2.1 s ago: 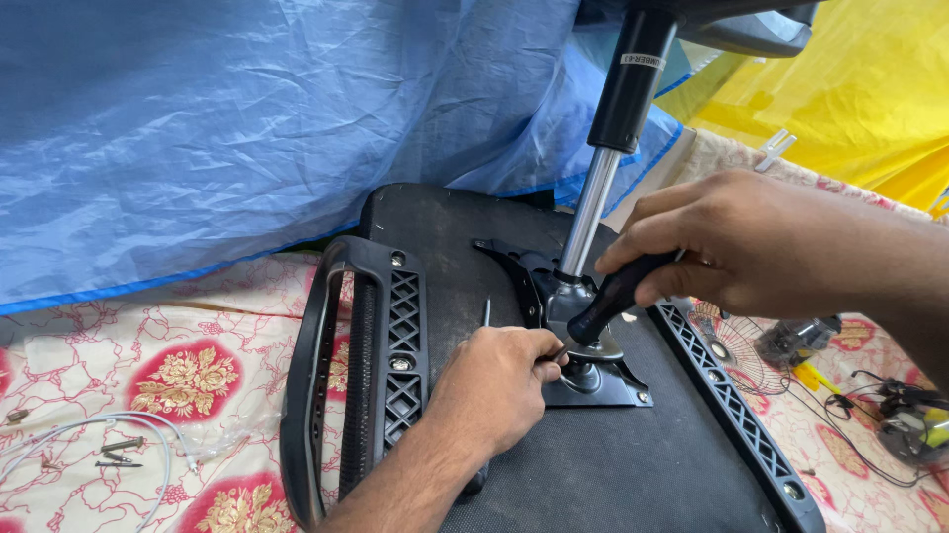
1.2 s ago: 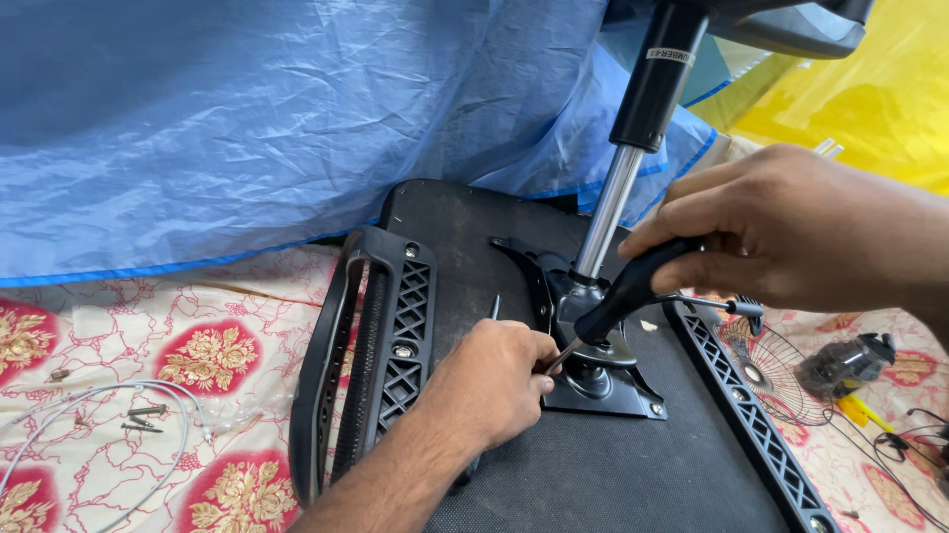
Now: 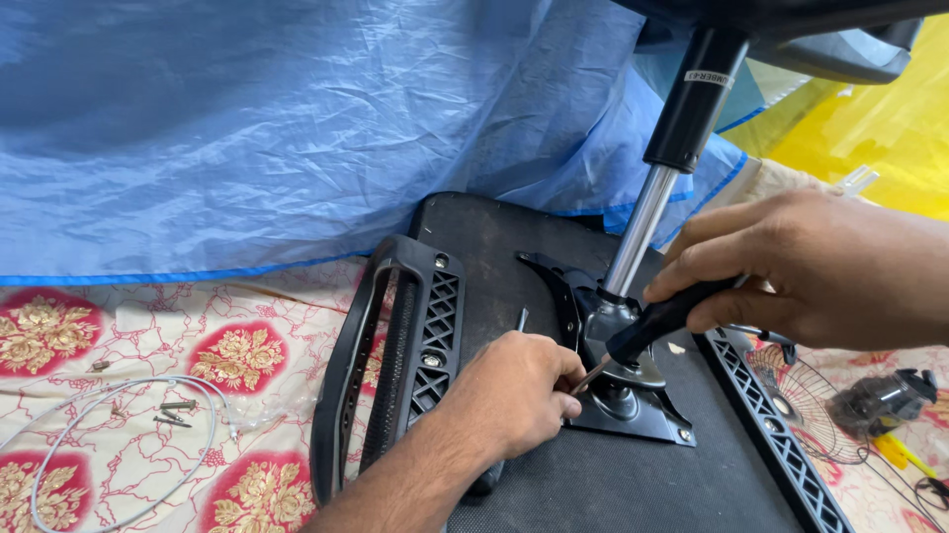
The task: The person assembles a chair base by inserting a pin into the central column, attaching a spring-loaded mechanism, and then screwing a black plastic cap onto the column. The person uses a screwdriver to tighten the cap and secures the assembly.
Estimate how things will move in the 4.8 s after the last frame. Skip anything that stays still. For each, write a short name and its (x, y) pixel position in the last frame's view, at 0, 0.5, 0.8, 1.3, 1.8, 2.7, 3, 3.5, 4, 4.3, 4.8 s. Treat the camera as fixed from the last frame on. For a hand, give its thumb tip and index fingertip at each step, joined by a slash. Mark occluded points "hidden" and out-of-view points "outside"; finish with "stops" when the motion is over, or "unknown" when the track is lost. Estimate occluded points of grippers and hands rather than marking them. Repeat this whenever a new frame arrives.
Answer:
black-handled screwdriver: (641, 335) (633, 338) (624, 350) (638, 355) (629, 355) (628, 355) (631, 359) (632, 357) (638, 362) stops
left hand: (579, 411)/(576, 399) (578, 412)/(562, 412) (555, 418)/(557, 419) (543, 421)/(563, 423) (543, 424)/(563, 418) (553, 419)/(565, 421) (555, 423)/(568, 421) (559, 420)/(569, 420) (552, 426)/(560, 419) (552, 420)/(557, 417) (554, 418)/(560, 414)
right hand: (696, 334)/(657, 302) (659, 322)/(644, 303) (688, 372)/(634, 330) (652, 352)/(666, 343) (680, 367)/(648, 358) (655, 363)/(629, 351) (667, 363)/(645, 354) (688, 381)/(638, 360) (682, 369)/(650, 354) (704, 378)/(645, 370) (693, 376)/(663, 368)

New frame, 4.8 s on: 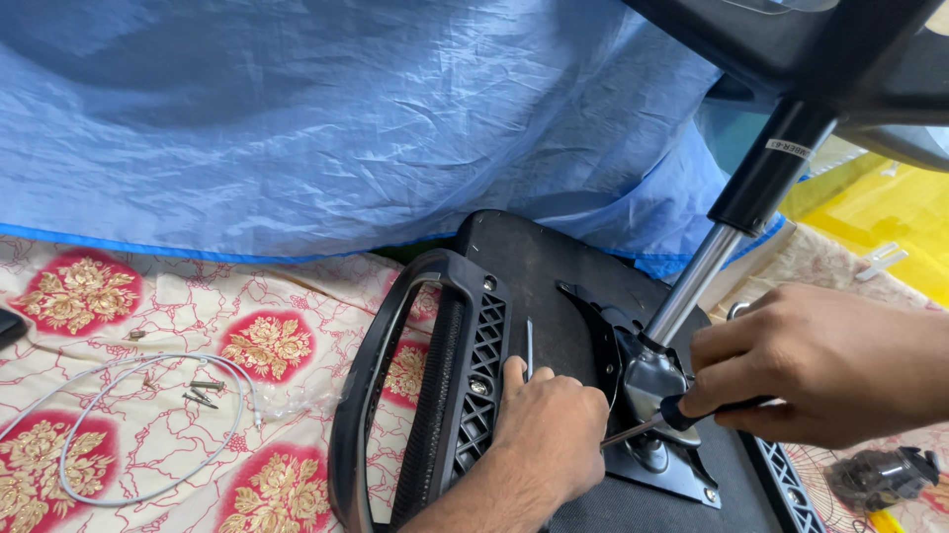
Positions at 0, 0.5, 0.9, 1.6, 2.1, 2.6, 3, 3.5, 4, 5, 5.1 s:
black-handled screwdriver: (678, 412) (686, 407) (682, 408) (682, 403) (669, 393) (678, 391) (674, 386) (662, 397) (681, 394) (679, 403) (683, 402)
left hand: (581, 449)/(586, 446) (584, 453)/(592, 448) (585, 456)/(590, 445) (599, 456)/(585, 447) (592, 446)/(594, 432) (593, 448)/(595, 433) (590, 412)/(607, 389) (585, 421)/(593, 411) (583, 429)/(595, 413) (594, 434)/(599, 419) (599, 437)/(601, 422)
right hand: (731, 429)/(700, 417) (710, 411)/(701, 400) (746, 422)/(697, 405) (731, 413)/(700, 398) (745, 400)/(697, 400) (713, 369)/(697, 359) (741, 367)/(680, 363) (754, 394)/(693, 379) (753, 385)/(728, 373) (739, 394)/(708, 384) (735, 391)/(720, 390)

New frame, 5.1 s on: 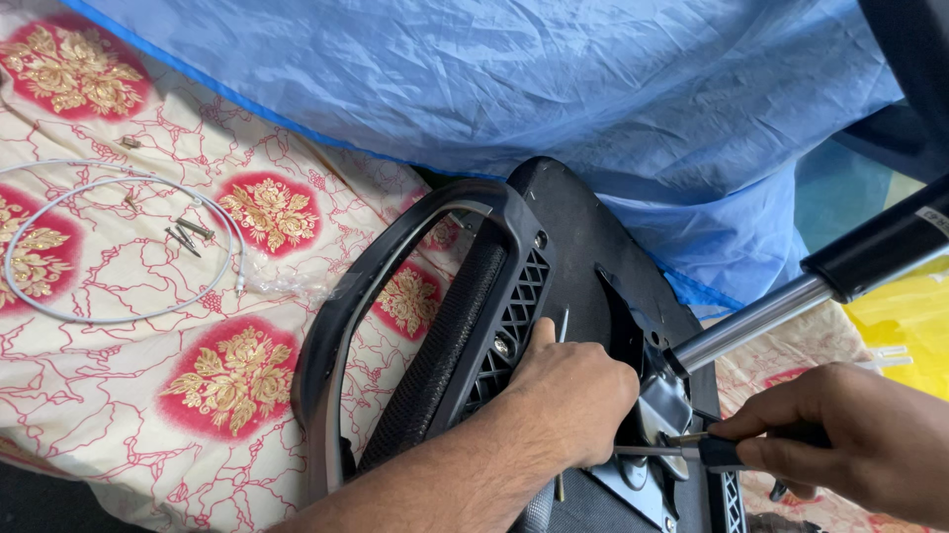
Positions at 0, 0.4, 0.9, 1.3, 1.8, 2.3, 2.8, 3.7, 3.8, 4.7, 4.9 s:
black-handled screwdriver: (715, 452) (714, 521) (562, 359) stops
black plastic cup sleeve: hidden hidden outside outside outside outside outside (806, 504) (822, 519) (850, 472) (816, 443)
chair base with gas lift column: (894, 240) (894, 240) (894, 240) (894, 240) (894, 240) (894, 240) (894, 240) (894, 240) (894, 240) (823, 196) (842, 207)
long brass threaded bolt: hidden (740, 441) (740, 441) (740, 441) (740, 441) (736, 424) (733, 420) (763, 430) stops
left hand: (590, 441)/(596, 426) (586, 426)/(590, 420) (608, 402)/(641, 398) (629, 398)/(634, 385) (685, 392)/(680, 350) (679, 407)/(669, 391) (667, 399)/(655, 388) (669, 439)/(663, 307) (678, 455)/(687, 329) (702, 432)/(659, 393) (692, 434)/(656, 357)
right hand: (748, 456)/(725, 445) outside/(725, 510) outside/(627, 483) outside outside outside (628, 504)/(637, 511) (689, 413)/(689, 359) (677, 414)/(684, 362) (868, 198)/(809, 198) (866, 219)/(830, 212)

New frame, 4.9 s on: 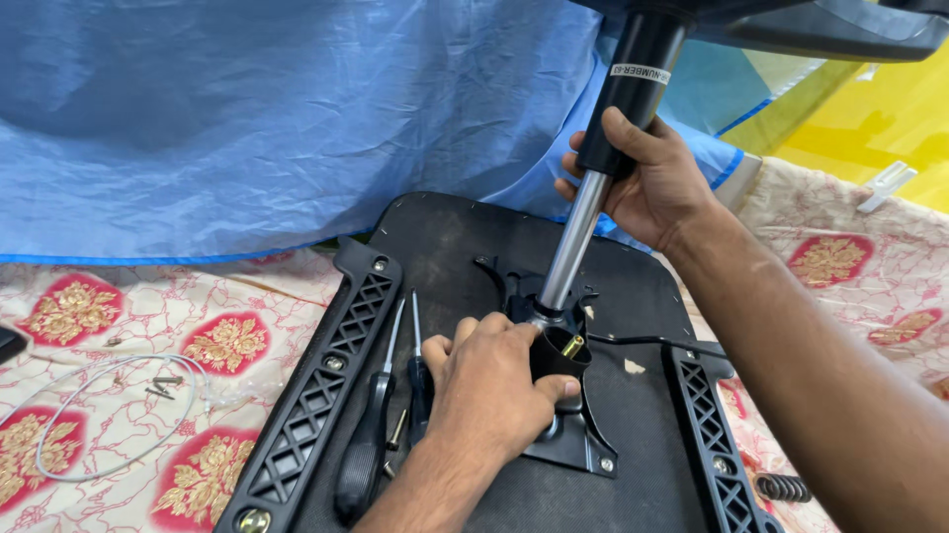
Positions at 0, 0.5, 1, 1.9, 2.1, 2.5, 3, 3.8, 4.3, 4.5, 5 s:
black plastic cup sleeve: (560, 357) (547, 369) (541, 383) (547, 395) (543, 385) stops
black coil spring: (781, 487) (781, 487) (781, 487) (781, 487) (781, 487) (781, 487) (781, 487) (746, 480) (775, 442) (709, 483) (702, 494)
chair base with gas lift column: (627, 104) (637, 99) (645, 110) (659, 111) (656, 112) (677, 118) (746, 119) (803, 140) (814, 155) (819, 156) (805, 124)
long brass threaded bolt: (572, 345) (572, 345) (572, 345) (562, 341) (549, 345) stops
left hand: (579, 391)/(533, 332) (563, 414)/(533, 353) (543, 424)/(524, 368) (583, 369)/(561, 339) (575, 336)/(545, 280) (696, 116)/(663, 70) (701, 154)/(665, 134) (714, 142)/(644, 128) (726, 153)/(645, 136) (730, 154)/(646, 139) (715, 137)/(634, 129)
right hand: (614, 110)/(605, 118) (614, 124)/(621, 117) (622, 143)/(632, 126) (623, 145)/(631, 123) (623, 146)/(629, 124) (625, 196)/(620, 139) (776, 351)/(758, 319) (755, 498)/(738, 456) (762, 452)/(775, 426) (693, 455)/(675, 433) (655, 502)/(643, 484)

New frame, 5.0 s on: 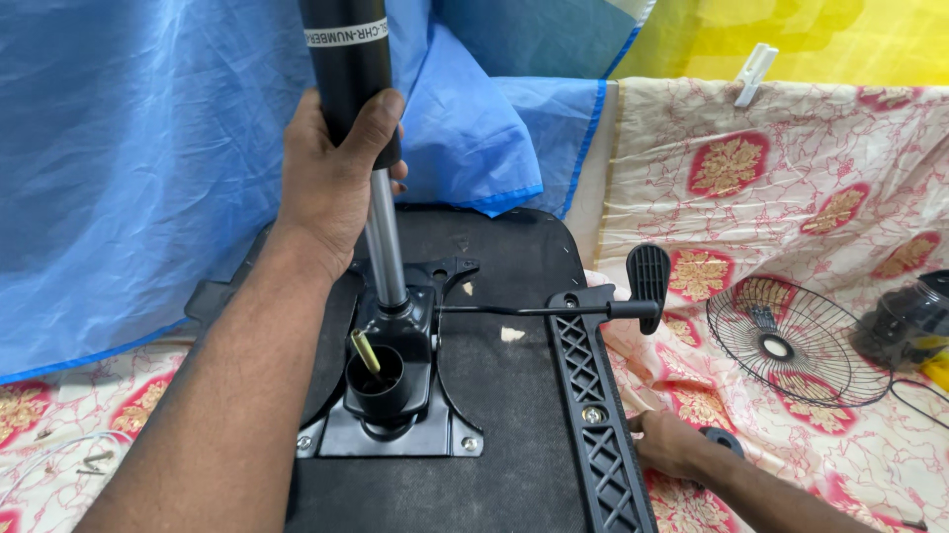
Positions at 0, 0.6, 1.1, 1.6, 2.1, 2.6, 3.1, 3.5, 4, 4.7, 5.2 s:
black coil spring: (675, 430) (678, 443) hidden hidden hidden (740, 413) (628, 388) (521, 364) (357, 327) (305, 301) (298, 323)
round metal washer: hidden hidden hidden hidden hidden (678, 354) (508, 369) (467, 388) (406, 400) stops
chair base with gas lift column: (353, 74) (352, 79) (337, 80) (343, 80) (347, 89) (345, 88) (331, 80) (336, 85) (306, 88) (257, 82) (257, 82)
left hand: (397, 97)/(374, 107) (400, 105)/(378, 113) (394, 96)/(369, 104) (399, 101)/(374, 111) (399, 113)/(374, 120) (399, 106)/(370, 107) (394, 126)/(371, 105) (406, 228)/(397, 185) (400, 269)/(364, 214) (355, 273)/(392, 352) (378, 310)/(393, 355)
right hand: (634, 449)/(624, 433) (641, 429)/(613, 401) (650, 431)/(639, 437) (631, 438)/(622, 426) (643, 442)/(658, 437) (682, 346)/(676, 335) (517, 378)/(502, 359) (476, 394)/(482, 371) (442, 269)/(437, 226) (392, 239)/(394, 211) (385, 260)/(386, 233)

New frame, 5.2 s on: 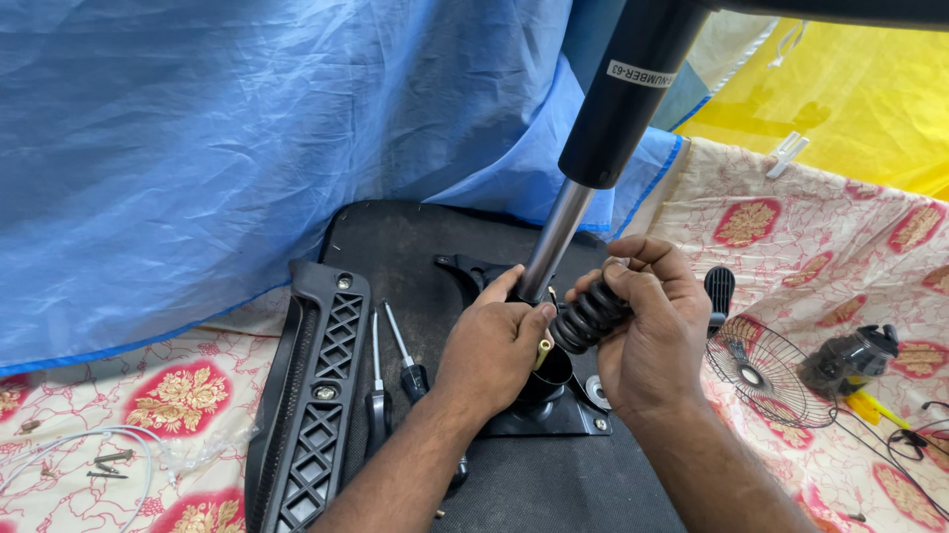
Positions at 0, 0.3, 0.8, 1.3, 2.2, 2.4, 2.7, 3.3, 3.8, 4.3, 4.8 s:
black plastic cup sleeve: (549, 376) (549, 376) (541, 386) (541, 382) (542, 382) (541, 388) (538, 388) (533, 395) (534, 380) stops
black coil spring: (592, 314) (579, 323) (578, 332) (571, 344) (563, 336) (559, 340) (555, 343) (554, 350) (552, 348) (545, 357) (548, 357)
long brass threaded bolt: (543, 351) (552, 377) (560, 377) hidden hidden hidden hidden (555, 348) stops
left hand: (547, 311)/(542, 353) (539, 367)/(547, 357) (564, 400)/(542, 377) (562, 387)/(547, 364) (559, 388)/(540, 325) (559, 387)/(543, 325) (558, 387)/(545, 333) (559, 385)/(541, 334) (561, 394)/(532, 337) (557, 409)/(542, 340) (549, 424)/(545, 342)
right hand: (617, 270)/(618, 248) (598, 279)/(598, 260) (589, 290)/(590, 275) (581, 303)/(578, 288) (568, 307)/(571, 292) (558, 318)/(564, 305) (557, 323)/(560, 315) (543, 349)/(548, 324) (561, 357)/(548, 311) (561, 366)/(547, 330) (555, 372)/(557, 338)

